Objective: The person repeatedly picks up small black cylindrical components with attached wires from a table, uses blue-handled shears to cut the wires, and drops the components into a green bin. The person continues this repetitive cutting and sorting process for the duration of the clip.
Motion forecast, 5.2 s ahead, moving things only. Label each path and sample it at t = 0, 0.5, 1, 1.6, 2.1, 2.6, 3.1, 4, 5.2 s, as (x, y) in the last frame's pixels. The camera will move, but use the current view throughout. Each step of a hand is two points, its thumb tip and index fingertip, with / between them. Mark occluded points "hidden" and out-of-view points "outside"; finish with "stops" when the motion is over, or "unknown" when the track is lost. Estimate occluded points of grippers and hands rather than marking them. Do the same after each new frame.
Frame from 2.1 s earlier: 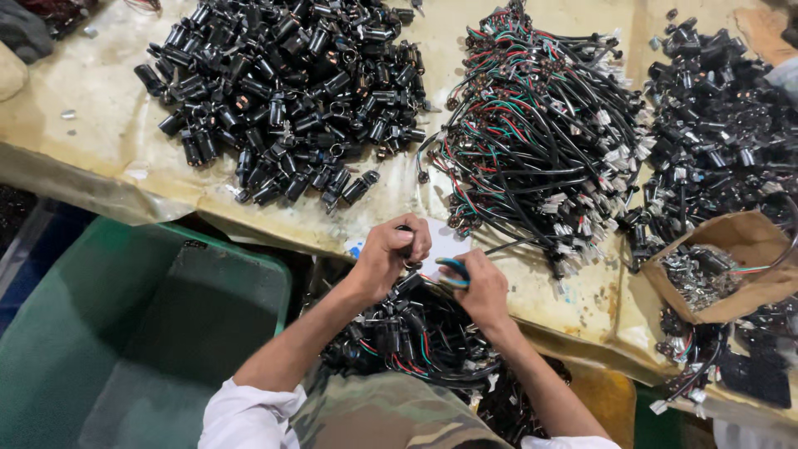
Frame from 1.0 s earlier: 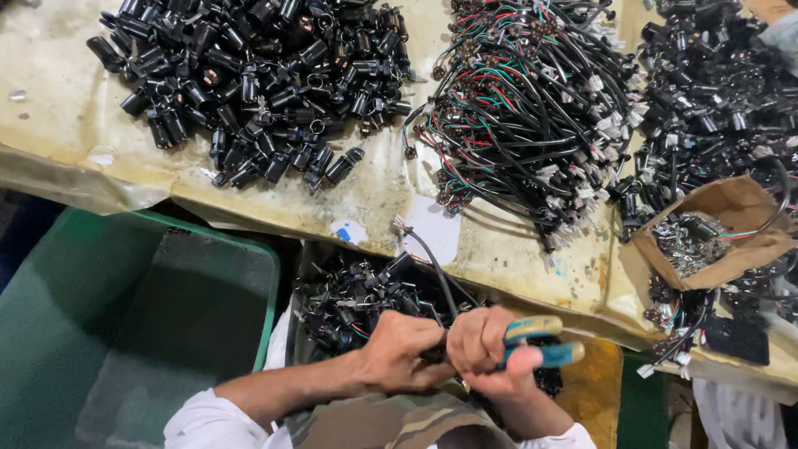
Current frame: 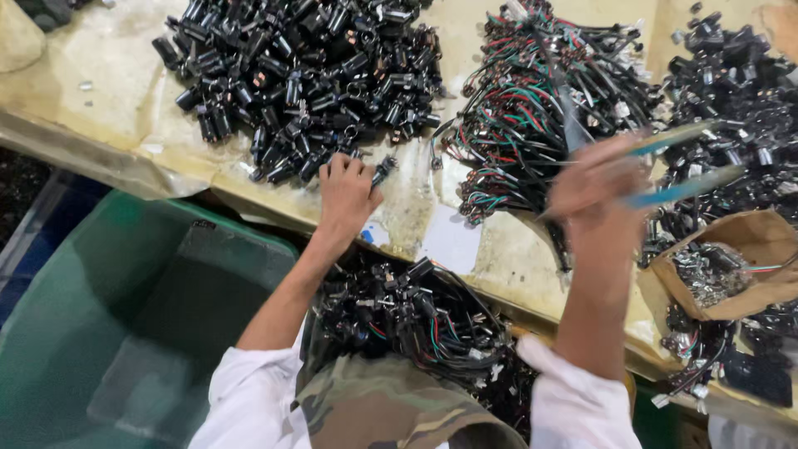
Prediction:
blue-handled pliers: (648, 177) (441, 257) (514, 298) (551, 330) (572, 234) (459, 239) (466, 256) (563, 310) (505, 183)
black cylindrical switch: (380, 172) (428, 225) (458, 279) (476, 344) (428, 347) hidden hidden hidden hidden
black cable with colored wires: (561, 100) (496, 204) (508, 221) (472, 275) (463, 405) hidden hidden hidden hidden
black cylindrical switch: hidden hidden hidden hidden (431, 124) (433, 157) (434, 189) (456, 272) hidden
black cable with colored wires: hidden hidden hidden hidden hidden (531, 249) (524, 251) (545, 241) (464, 354)
left hand: (381, 188)/(377, 167) (411, 225)/(438, 211) (451, 312)/(460, 293) (464, 377)/(456, 355) (410, 393)/(439, 381) (437, 134)/(440, 116) (446, 213)/(438, 183) (464, 295)/(472, 277) (400, 367)/(437, 350)
right hand: (593, 171)/(577, 171) (440, 267)/(446, 247) (470, 292)/(487, 287) (598, 350)/(541, 348) (525, 216)/(535, 224) (457, 241)/(462, 227) (449, 265)/(464, 249) (498, 287)/(519, 281) (478, 190)/(494, 188)

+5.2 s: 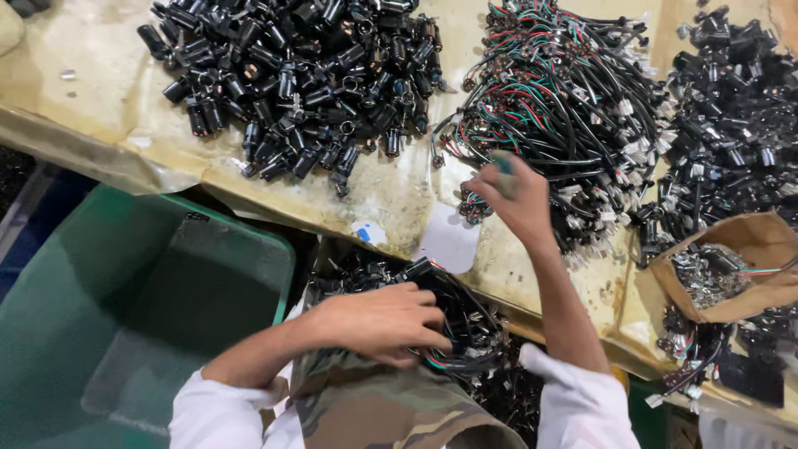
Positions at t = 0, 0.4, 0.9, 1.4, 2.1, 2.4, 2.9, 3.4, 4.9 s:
blue-handled pliers: (503, 175) (466, 191) (531, 264) (643, 265) (490, 158) (719, 169) (442, 239) (537, 297) (558, 177)
black cylindrical switch: hidden hidden (547, 246) (463, 30) (470, 36) stops
black cylindrical switch: hidden hidden hidden hidden (413, 140) (428, 122) (430, 196) (438, 275) hidden
black cable with colored wires: hidden hidden hidden hidden hidden (620, 154) (509, 193) (529, 220) hidden
left hand: (396, 370)/(433, 352) (371, 141)/(374, 131) (498, 267)/(523, 258) (457, 95)/(455, 76) (405, 153)/(406, 127) (429, 139)/(428, 115) (437, 218)/(435, 189) (445, 294)/(454, 277) (426, 218)/(416, 193)
right hand: (474, 182)/(491, 180) (461, 195)/(470, 183) (541, 246)/(528, 236) (624, 242)/(645, 238) (484, 165)/(493, 158) (746, 147)/(724, 137) (459, 256)/(455, 228) (487, 273)/(499, 273) (535, 177)/(546, 175)

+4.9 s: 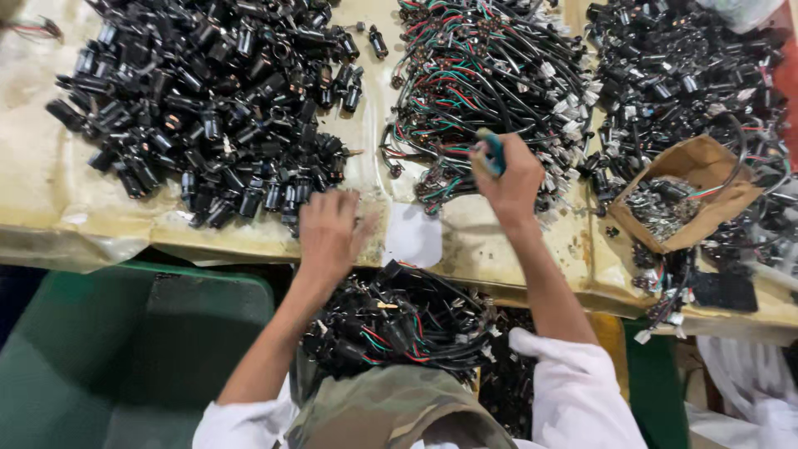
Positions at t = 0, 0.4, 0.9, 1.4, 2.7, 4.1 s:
blue-handled pliers: (491, 155) (421, 247) (419, 254) (518, 212) (521, 320) (420, 239)
black cylindrical switch: hidden (362, 188) (390, 216) (385, 243) (433, 340) hidden
black cable with colored wires: hidden (490, 225) (484, 222) (468, 203) (414, 273) hidden
left hand: (374, 223)/(358, 200) (372, 203)/(363, 180) (401, 232)/(396, 205) (399, 266)/(406, 242) (449, 354)/(435, 335) (390, 248)/(411, 219)
right hand: (470, 159)/(480, 155) (420, 258)/(426, 237) (413, 254)/(423, 242) (488, 204)/(502, 201) (532, 333)/(495, 337) (421, 250)/(420, 230)

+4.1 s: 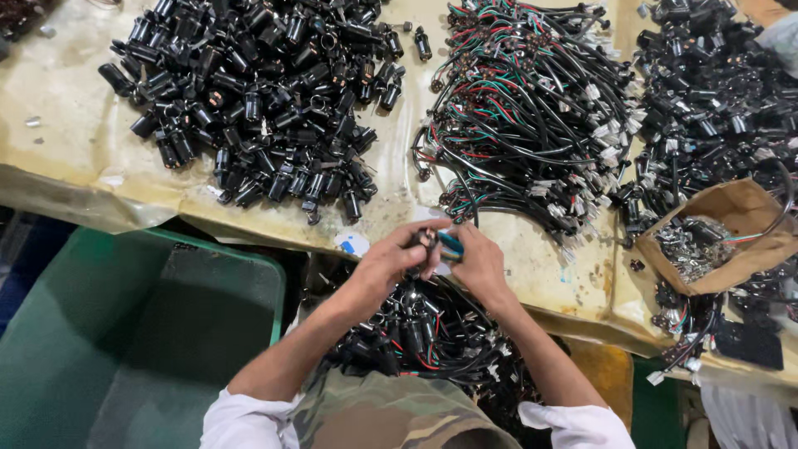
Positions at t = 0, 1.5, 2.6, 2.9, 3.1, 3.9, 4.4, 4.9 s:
blue-handled pliers: (448, 246) (520, 158) (437, 256) (600, 209) (547, 283) (553, 326) (572, 250) (470, 167)
black cylindrical switch: (423, 241) (397, 364) hidden hidden hidden hidden hidden hidden
black cable with colored wires: (469, 200) (472, 358) hidden hidden hidden hidden hidden hidden
black cylindrical switch: hidden hidden (414, 225) (399, 255) (401, 254) (434, 328) (410, 348) hidden
black cable with colored wires: hidden hidden (490, 202) (545, 171) (551, 213) (458, 262) (467, 305) hidden
left hand: (423, 252)/(446, 226) (415, 392)/(442, 378) (437, 241)/(418, 211) (385, 251)/(405, 261) (405, 242)/(418, 249) (447, 340)/(444, 320) (428, 366)/(438, 346) (394, 188)/(391, 160)
right hand: (447, 256)/(448, 236) (491, 164)/(504, 163) (430, 264)/(442, 244) (561, 197)/(564, 203) (499, 288)/(511, 278) (555, 347)/(517, 325) (575, 253)/(537, 250) (484, 168)/(483, 154)

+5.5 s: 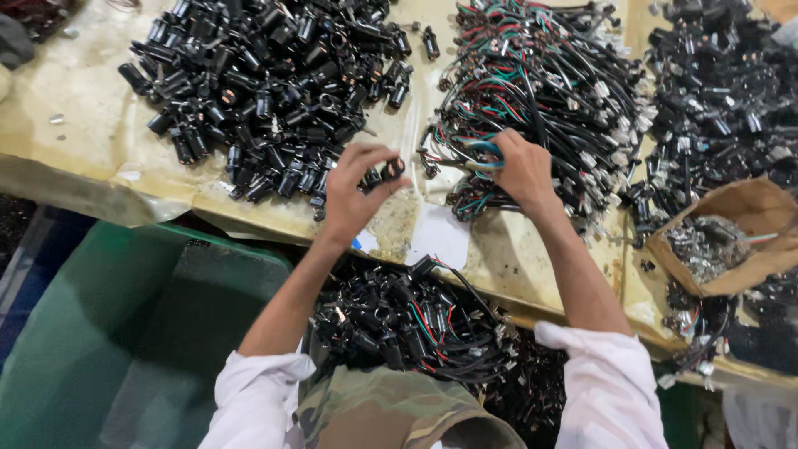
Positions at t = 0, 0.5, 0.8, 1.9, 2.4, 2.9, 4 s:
blue-handled pliers: (476, 156) (546, 203) (484, 260) (550, 341) (542, 338) (532, 310) (456, 218)
bundle of wired black switches: (405, 322) (405, 322) (405, 322) (405, 322) (405, 322) (405, 322) (423, 395)
black cylindrical switch: (384, 172) (383, 241) (385, 245) (428, 293) (437, 324) hidden hidden
black cable with colored wires: hidden (532, 181) (547, 255) (480, 300) (467, 302) (452, 314) hidden
left hand: (403, 184)/(390, 156) (398, 254)/(395, 235) (409, 262)/(406, 226) (442, 307)/(454, 287) (451, 340)/(444, 323) (438, 347)/(442, 327) (478, 386)/(468, 350)
right hand: (490, 151)/(494, 144) (524, 191)/(536, 192) (478, 260)/(482, 248) (486, 306)/(501, 292) (536, 353)/(513, 329) (528, 285)/(510, 301) (505, 416)/(459, 399)

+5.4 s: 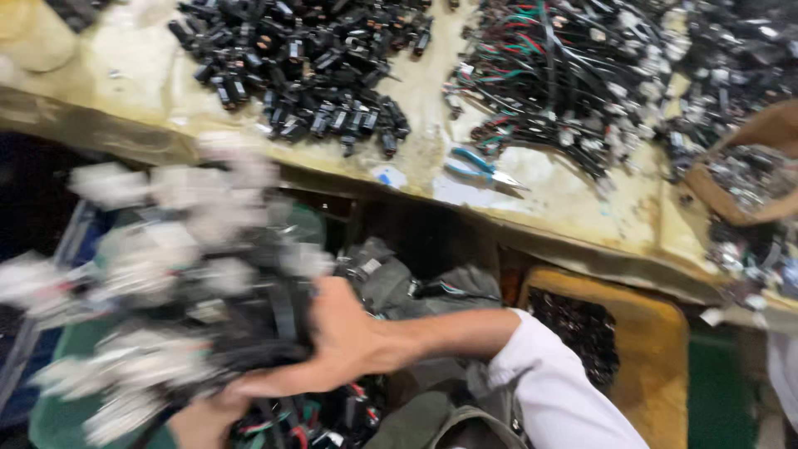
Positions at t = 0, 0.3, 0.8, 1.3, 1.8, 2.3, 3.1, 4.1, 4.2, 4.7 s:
blue-handled pliers: (484, 170) (484, 170) (484, 170) (484, 170) (445, 194) (461, 200) hidden (461, 203) (474, 199) (519, 176)
bundle of wired black switches: (218, 312) (121, 301) (216, 242) (216, 242) (216, 242) hidden hidden hidden hidden hidden
black cylindrical switch: outside outside outside outside outside outside (445, 70) hidden hidden hidden
left hand: (263, 339)/(204, 291) (113, 293)/(68, 299) (322, 279)/(315, 262) (325, 271)/(324, 252) (314, 213)/(309, 200) outside outside (486, 37)/(485, 10) (469, 63)/(472, 48) (544, 61)/(591, 47)
right hand: (259, 397)/(260, 336) (110, 262)/(156, 227) (386, 297)/(390, 273) (391, 256)/(404, 227) (433, 195)/(452, 174) (457, 186)/(478, 160) (469, 224)/(466, 213) (463, 180)/(480, 150) (473, 174)/(493, 144) (533, 142)/(552, 133)

